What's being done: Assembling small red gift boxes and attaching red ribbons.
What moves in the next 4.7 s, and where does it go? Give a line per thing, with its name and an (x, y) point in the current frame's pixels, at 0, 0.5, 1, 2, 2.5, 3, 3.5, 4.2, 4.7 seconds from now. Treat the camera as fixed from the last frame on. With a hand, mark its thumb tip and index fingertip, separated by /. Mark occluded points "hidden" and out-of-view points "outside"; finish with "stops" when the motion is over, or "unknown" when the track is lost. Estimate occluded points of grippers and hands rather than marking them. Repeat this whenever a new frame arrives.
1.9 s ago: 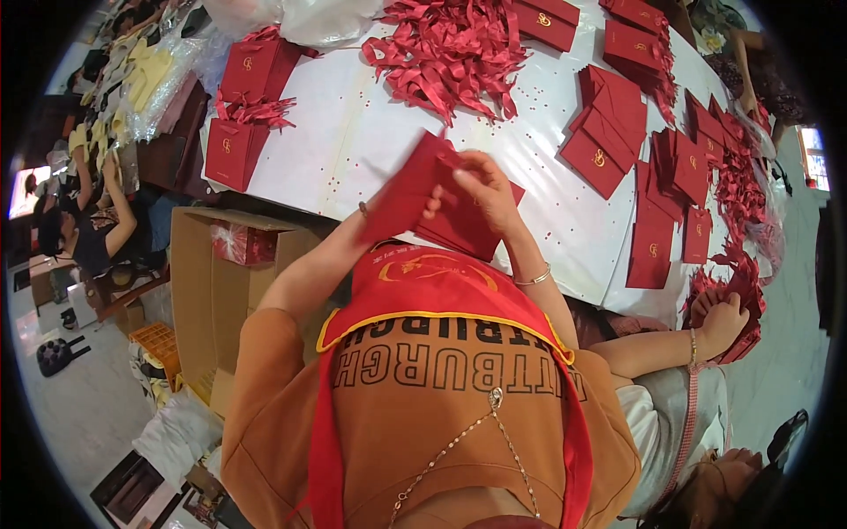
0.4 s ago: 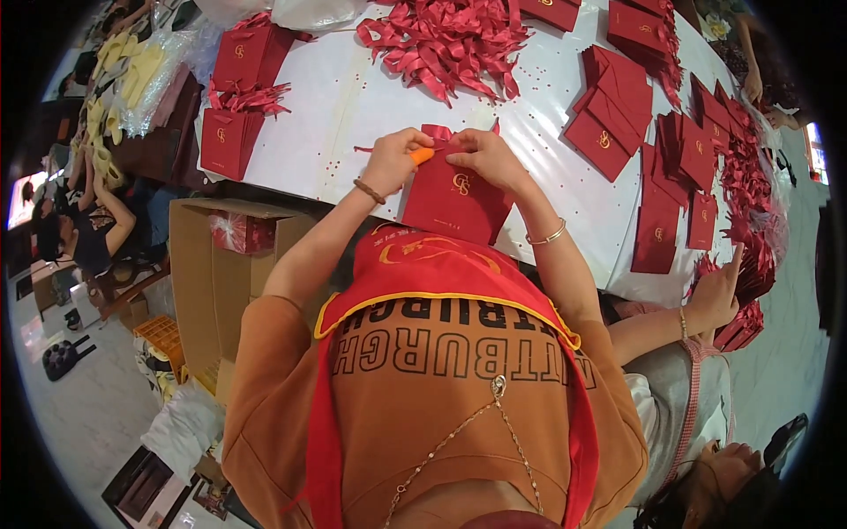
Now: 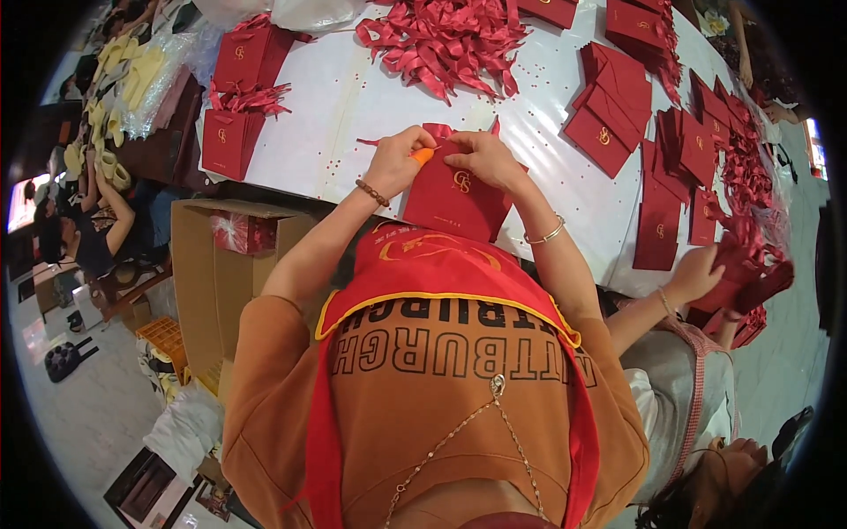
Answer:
red satin ribbon: (435, 134) (435, 133) (438, 134) (437, 135) (429, 142) (425, 142) (420, 143) (411, 166) (405, 167)
left hand: (431, 153)/(433, 148) (432, 151)/(437, 148) (434, 154)/(439, 149) (429, 156)/(433, 152) (432, 160)/(436, 153) (429, 168)/(432, 161) (429, 162)/(433, 158) (424, 141)/(417, 145) (425, 160)/(425, 166)
right hand: (448, 160)/(447, 145) (446, 161)/(445, 141) (449, 161)/(445, 144) (449, 161)/(445, 146) (440, 167)/(437, 151) (440, 167)/(438, 156) (434, 169)/(434, 160) (444, 170)/(446, 155) (439, 174)/(439, 161)

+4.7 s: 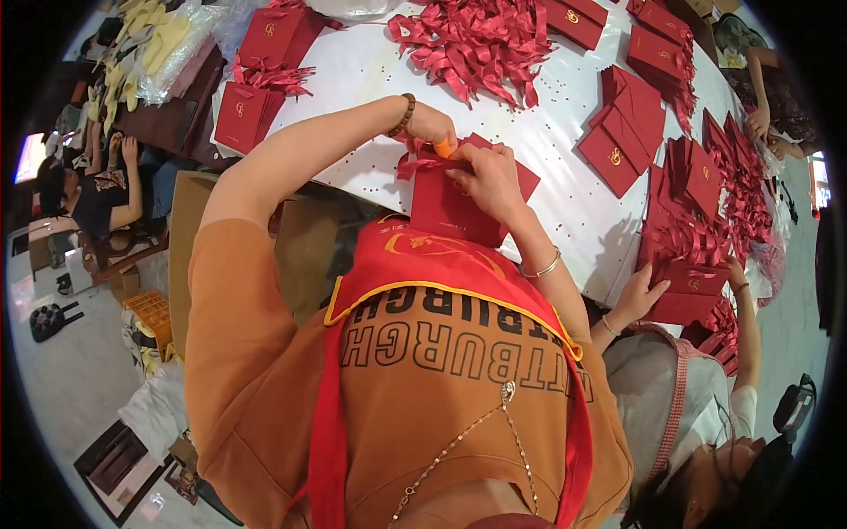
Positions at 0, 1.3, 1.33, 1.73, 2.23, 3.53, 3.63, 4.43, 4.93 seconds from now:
red satin ribbon: (421, 163) (413, 131) (413, 134) (439, 147) (449, 149) (419, 153) (417, 156) (420, 158) (417, 163)
left hand: (442, 159)/(441, 164) (343, 89)/(348, 83) (339, 81)/(341, 73) (417, 103)/(419, 87) (434, 104)/(448, 101) (476, 164)/(477, 159) (479, 165)/(480, 161) (471, 166)/(475, 152) (470, 170)/(472, 159)
right hand: (454, 173)/(456, 161) (472, 164)/(478, 146) (470, 163)/(477, 145) (466, 162)/(472, 149) (461, 165)/(469, 151) (485, 171)/(492, 162) (487, 172)/(495, 161) (488, 174)/(486, 160) (484, 175)/(485, 163)

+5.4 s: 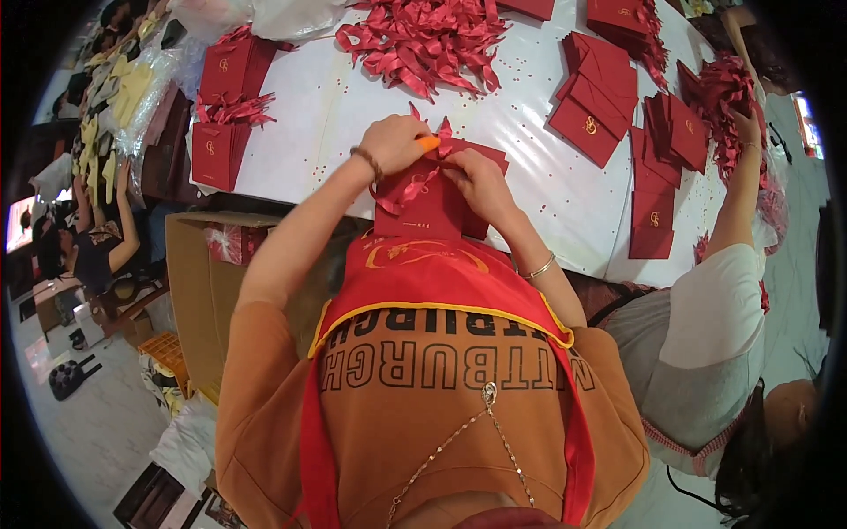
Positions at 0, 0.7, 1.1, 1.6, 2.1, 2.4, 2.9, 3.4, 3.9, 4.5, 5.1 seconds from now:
red paper gift bag with gold logo: (421, 198) (417, 196) (416, 196) (420, 190) (415, 169) (396, 179) (297, 167) (305, 159) (224, 154) (222, 155) (215, 149)
red satin ribbon: (401, 196) (391, 180) (392, 182) (399, 174) (423, 131) (403, 138) (297, 133) (305, 126) (233, 116) hidden hidden
left hand: (436, 150)/(427, 147) (423, 106)/(421, 121) (420, 129)/(424, 111) (439, 134)/(428, 140) (381, 112)/(376, 98) (378, 152)/(369, 131) (284, 138)/(269, 121) (292, 147)/(257, 131) (212, 135)/(193, 125) (224, 98)/(220, 89) (353, 82)/(361, 79)
right hand: (448, 172)/(446, 162) (447, 172)/(447, 163) (445, 173)/(444, 163) (435, 171)/(441, 142) (440, 159)/(449, 139) (426, 143)/(430, 135) (447, 150)/(446, 144) (427, 153)/(424, 149) (450, 159)/(449, 154) (464, 154)/(464, 150) (327, 450)/(270, 414)

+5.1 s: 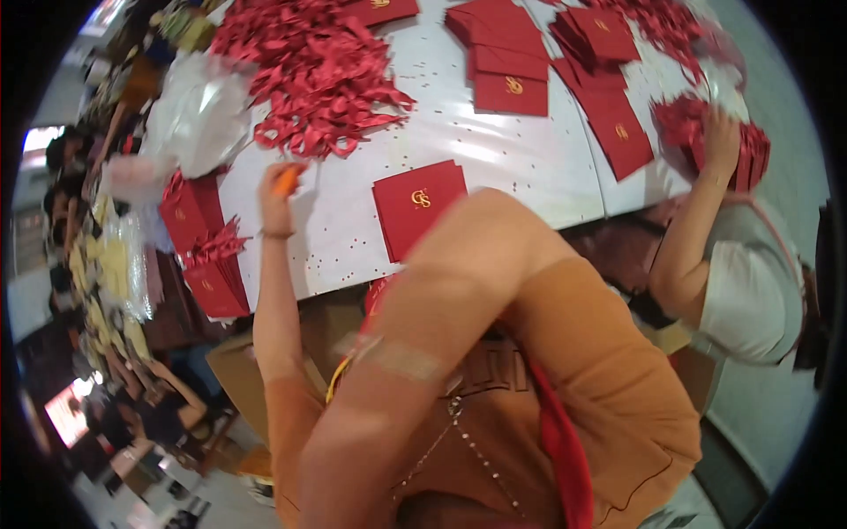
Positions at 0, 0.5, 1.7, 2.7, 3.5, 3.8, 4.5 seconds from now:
red paper gift bag with gold logo: (422, 209) (422, 209) (425, 220) (428, 222) (426, 225) stops
red satin ribbon: hidden (300, 212) (339, 196) (373, 192) stops
left hand: (290, 172)/(295, 166) (275, 188)/(280, 180) (375, 209)/(380, 200) (392, 203)/(392, 207) (390, 206)/(389, 208) stops
right hand: (394, 503)/(349, 492) (335, 486)/(313, 467) (405, 206)/(399, 179) (409, 200)/(400, 184) (406, 202)/(398, 188) (405, 204)/(398, 188) (401, 207)/(393, 196)

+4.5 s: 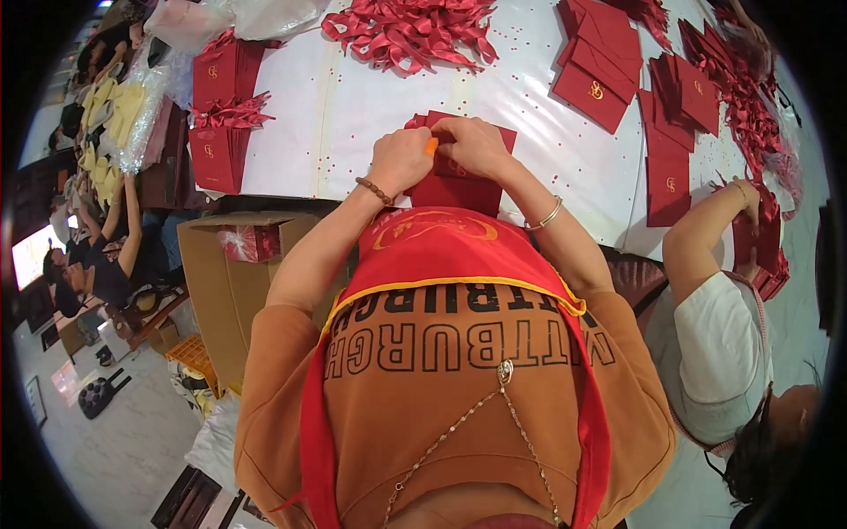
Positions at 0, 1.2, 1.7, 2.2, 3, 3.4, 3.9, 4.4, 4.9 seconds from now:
red paper gift bag with gold logo: (455, 176) (452, 174) (456, 175) (442, 170) (436, 169) stops
red satin ribbon: (416, 123) (401, 154) (408, 173) (398, 151) (374, 140) (420, 115) (421, 115) (423, 111) (421, 118)
left hand: (433, 144)/(422, 144) (433, 90)/(431, 100) (393, 121)/(388, 120) (352, 116)/(359, 107) (330, 98)/(332, 85) (426, 140)/(432, 127) (452, 144)/(449, 138) (441, 133)/(442, 123) (445, 145)/(444, 138)
right hand: (440, 147)/(436, 133) (443, 154)/(444, 144) (452, 146)/(458, 133) (430, 140)/(437, 126) (463, 149)/(461, 128) (460, 146)/(463, 136) stops

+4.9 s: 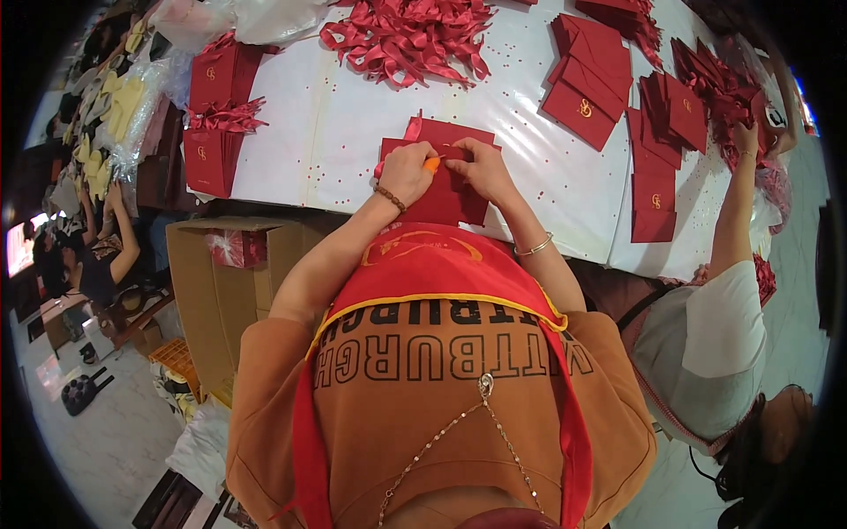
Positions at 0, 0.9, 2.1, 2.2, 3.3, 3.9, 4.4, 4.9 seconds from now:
red paper gift bag with gold logo: (423, 185) (423, 185) (414, 188) (415, 189) (442, 177) (442, 174) (440, 176) (445, 181)
red satin ribbon: (412, 131) (414, 125) (398, 174) (399, 175) (465, 125) (470, 116) stops
red satin ribbon: hidden hidden hidden hidden hidden (327, 71) (367, 125) (354, 143)
left hand: (434, 159)/(433, 152) (436, 162)/(434, 156) (432, 116)/(431, 125) (435, 115)/(435, 124) (406, 124)/(399, 113) (305, 86)/(309, 74) (380, 113)/(386, 108) (416, 149)/(418, 143)
right hand: (449, 162)/(453, 149) (450, 166)/(453, 152) (446, 173)/(445, 162) (446, 173)/(445, 162) (508, 134)/(508, 128) (415, 186)/(413, 157) (433, 141)/(432, 127) (436, 153)/(438, 134)

